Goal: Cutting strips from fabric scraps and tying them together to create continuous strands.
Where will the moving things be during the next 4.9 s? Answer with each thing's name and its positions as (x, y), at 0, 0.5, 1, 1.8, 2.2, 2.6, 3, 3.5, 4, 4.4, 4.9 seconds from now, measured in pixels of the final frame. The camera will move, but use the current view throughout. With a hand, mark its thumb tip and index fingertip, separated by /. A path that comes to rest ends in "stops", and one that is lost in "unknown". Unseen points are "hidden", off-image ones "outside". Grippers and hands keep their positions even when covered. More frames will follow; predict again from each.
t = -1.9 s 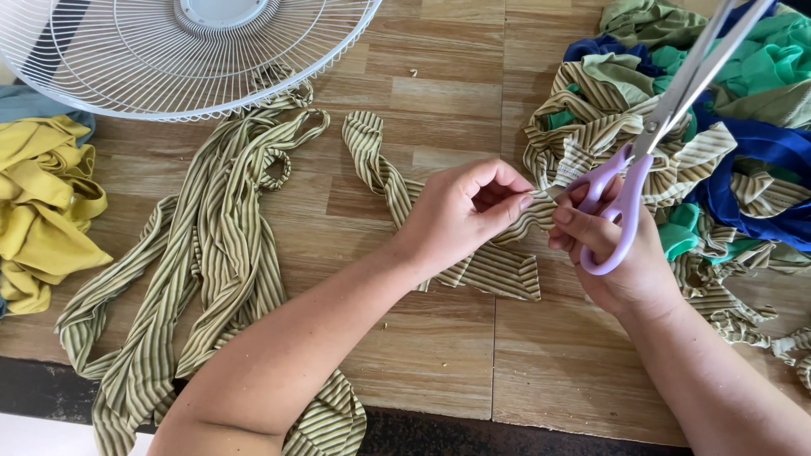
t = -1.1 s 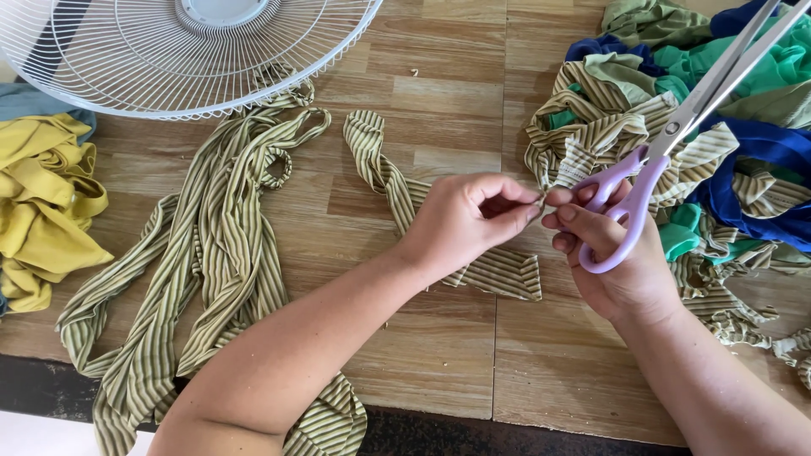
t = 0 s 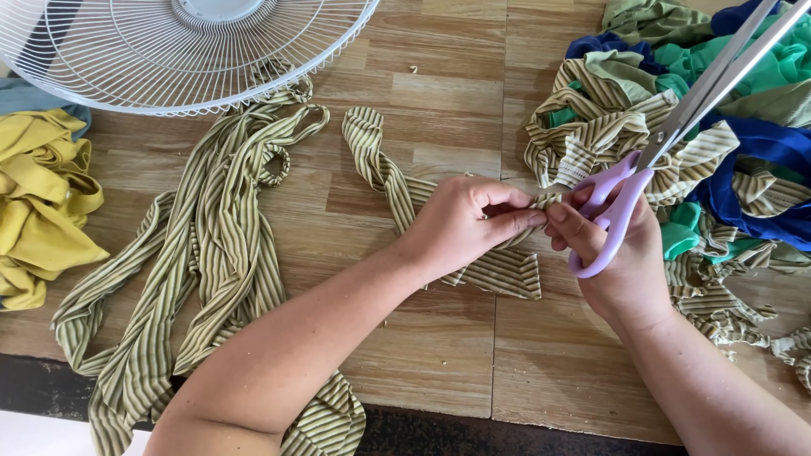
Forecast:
purple-handled scissors: (654, 148) (638, 155) (684, 147) (539, 181) (539, 178) (541, 177) (548, 172) (569, 149) (540, 185) (533, 161) (533, 161)
long olive striped fabric strip: (488, 266) (491, 269) (498, 272) (467, 260) (467, 260) (467, 260) (467, 260) (467, 262) (471, 262) (485, 264) (433, 231)
left hand: (535, 225)/(535, 217) (546, 225)/(557, 152) (546, 234)/(555, 201) (504, 163)/(510, 144) (502, 168)/(508, 149) (506, 165)/(514, 153) (510, 166)/(516, 147) (510, 173)/(510, 139) (505, 170)/(496, 170) (520, 189)/(518, 181) (558, 239)/(558, 225)
right hand: (558, 216)/(577, 197) (552, 227)/(579, 200) (572, 213)/(592, 197) (528, 218)/(575, 198) (529, 223)/(585, 194) (530, 223)/(588, 197) (543, 220)/(565, 213) (571, 176)/(619, 166) (577, 177)/(605, 187) (531, 283)/(538, 261) (577, 213)/(559, 209)

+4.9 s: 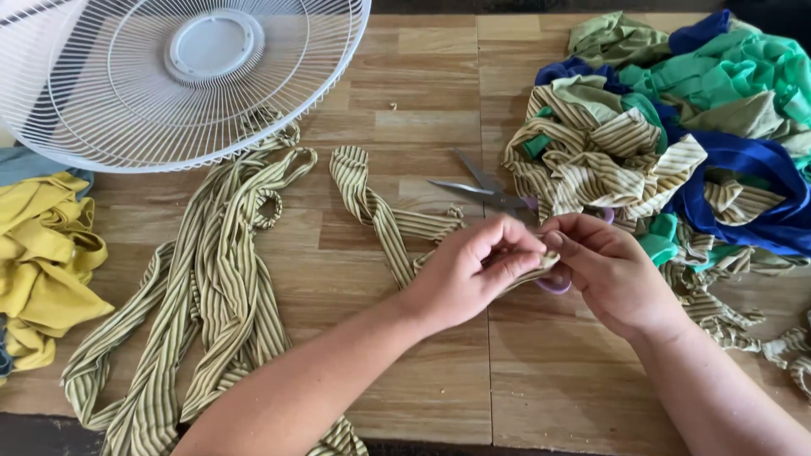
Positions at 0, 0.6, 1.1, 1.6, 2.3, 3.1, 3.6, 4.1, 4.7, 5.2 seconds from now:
long olive striped fabric strip: (421, 263) (413, 270) (407, 272) (410, 274) (407, 271) (402, 263) stops
left hand: (537, 266)/(536, 253) (530, 258)/(519, 241) (517, 257)/(510, 245) (524, 257)/(531, 240) (529, 263)/(516, 252) (524, 264)/(508, 257) (523, 266)/(509, 265) (527, 261)/(538, 231) (525, 266)/(525, 257) (525, 263)/(521, 257)
right hand: (557, 237)/(540, 234) (557, 237)/(561, 201) (541, 263)/(580, 205) (542, 265)/(565, 225) (557, 247)/(581, 220) (544, 265)/(540, 244) (549, 266)/(548, 254) (550, 258)/(548, 251) (562, 249)/(560, 242) (575, 238)/(572, 230)

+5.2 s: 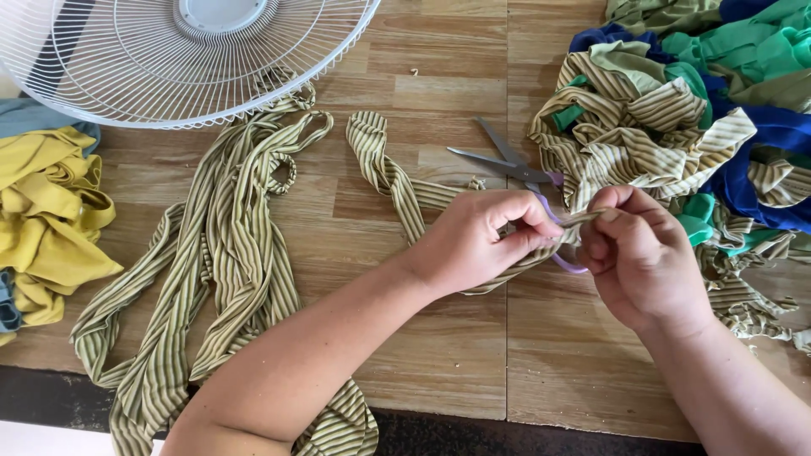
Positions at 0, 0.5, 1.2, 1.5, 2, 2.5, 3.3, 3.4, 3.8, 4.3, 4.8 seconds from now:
long olive striped fabric strip: (416, 233) (414, 233) (501, 286) (502, 276) (497, 273) (520, 267) (516, 183) (517, 181) (518, 212) (522, 210) (515, 214)
small striped fabric offcut: hidden hidden hidden hidden hidden hidden (427, 94) (383, 55) (414, 104) (683, 424) (683, 424)
left hand: (551, 243)/(548, 236) (543, 234)/(536, 231) (559, 255)/(550, 204) (546, 217)/(548, 211) (545, 211)/(548, 211) (530, 180)/(533, 175) (428, 105)/(425, 109) (398, 79)/(398, 92) (405, 94)/(414, 81) (480, 202)/(487, 178) (482, 214)/(484, 167)
right hand: (605, 218)/(603, 209) (572, 219)/(567, 217) (592, 208)/(582, 202) (593, 211)/(592, 194) (584, 223)/(585, 211) (693, 184)/(676, 159) (800, 159)/(772, 183) (780, 170)/(759, 177) (770, 150)/(767, 158) (703, 156)/(725, 157) (606, 210)/(617, 196)

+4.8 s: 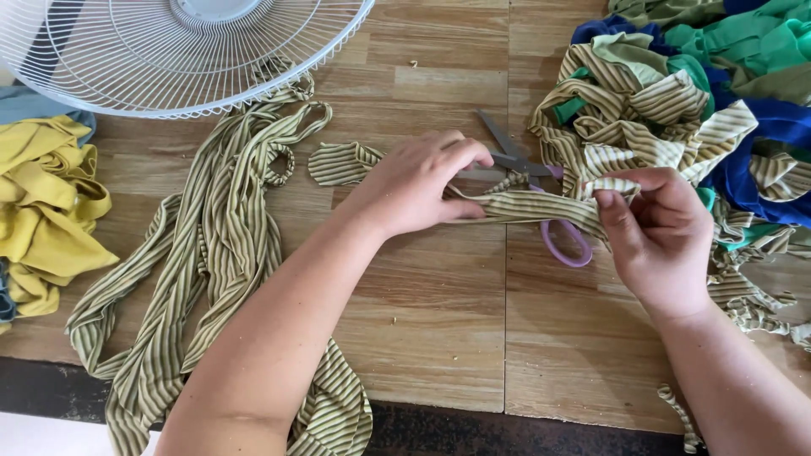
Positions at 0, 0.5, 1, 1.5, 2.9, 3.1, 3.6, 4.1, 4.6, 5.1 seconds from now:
long olive striped fabric strip: (513, 205) (527, 202) (534, 181) (539, 118) (503, 207) (475, 247) (506, 288) (506, 286) (509, 281) (514, 279)
left hand: (479, 205)/(482, 157) (506, 204)/(503, 208) (459, 154)/(452, 164) (396, 83)/(398, 94) (488, 145)/(511, 159) (473, 123)/(514, 151) (556, 215)/(563, 221) (547, 216)/(549, 207) (545, 221)/(537, 207) (566, 238)/(562, 226)
right hand: (605, 200)/(616, 186) (538, 245)/(538, 232) (778, 157)/(768, 160) (797, 154)/(772, 160) (505, 299)/(500, 289) (494, 345)/(485, 340) (599, 212)/(595, 201) (586, 215)/(581, 205) (580, 216)/(573, 199) (575, 209)/(583, 194)

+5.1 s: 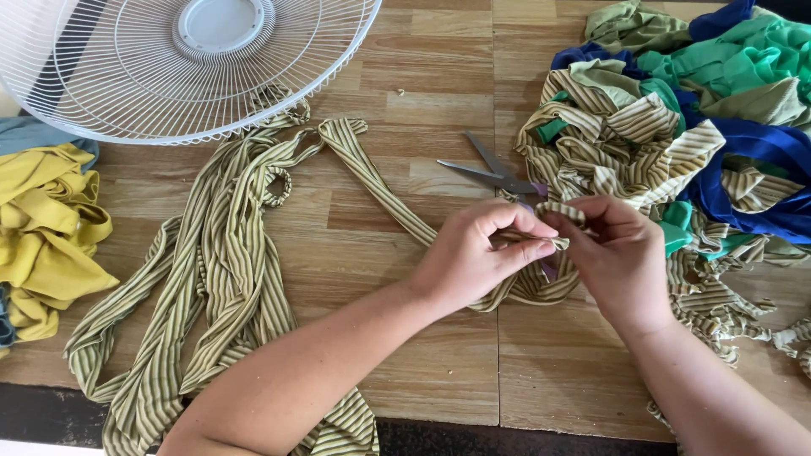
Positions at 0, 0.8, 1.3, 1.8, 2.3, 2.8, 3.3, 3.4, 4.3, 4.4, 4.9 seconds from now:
long olive striped fabric strip: (502, 291) (499, 286) (499, 283) (499, 285) (500, 285) (502, 285) (514, 271) (512, 285) (510, 261) (527, 261) (523, 244)
left hand: (548, 252)/(544, 240) (536, 234)/(527, 235) (520, 239)/(517, 225) (521, 248)/(518, 234) (528, 232)/(537, 217) (523, 244)/(528, 236) (524, 220)/(526, 212) (537, 245)/(537, 230) (517, 229)/(518, 228) (524, 238)/(526, 239) (520, 234)/(525, 218)
right hand: (558, 223)/(566, 210) (566, 236)/(569, 222) (534, 266)/(539, 259) (524, 273)/(533, 265) (545, 250)/(549, 241) (552, 249)/(556, 234) (587, 235)/(583, 203) (550, 246)/(543, 230) (547, 222)/(543, 208) (599, 208)/(596, 203) (547, 243)/(541, 173)

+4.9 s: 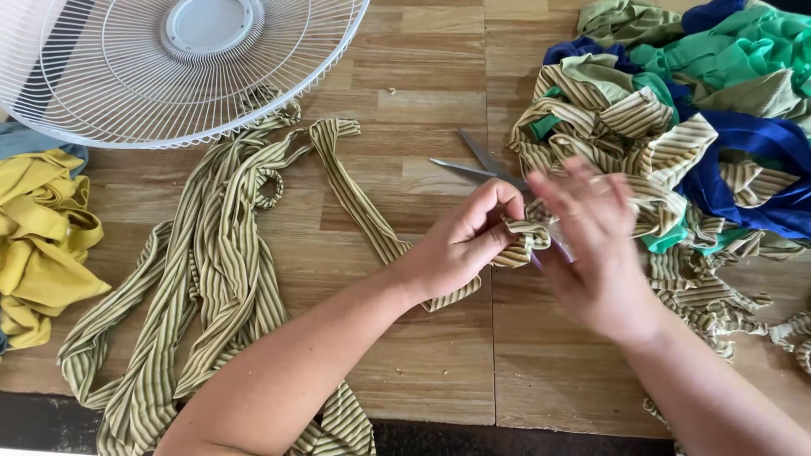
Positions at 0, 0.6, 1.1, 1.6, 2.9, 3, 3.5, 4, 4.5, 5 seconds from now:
long olive striped fabric strip: (517, 243) (489, 195) (474, 237) (457, 210) (513, 209) (491, 179) (527, 222) (511, 218) (504, 229) (508, 232)
left hand: (514, 233)/(519, 218) (478, 187)/(482, 171) (484, 166)/(465, 154) (458, 163)/(455, 160) (499, 201)/(488, 183) (476, 180)/(470, 162) (530, 254)/(526, 217) (505, 212)/(507, 214) (525, 244)/(527, 227) (513, 240)/(509, 229)
right hand: (542, 242)/(534, 172) (587, 200)/(573, 169) (490, 288)/(514, 313) (518, 249)/(506, 263) (569, 223)/(557, 218) (558, 251)/(522, 229) (542, 251)/(547, 217) (552, 233)/(539, 218) (546, 236)/(546, 224) (560, 220)/(551, 221)

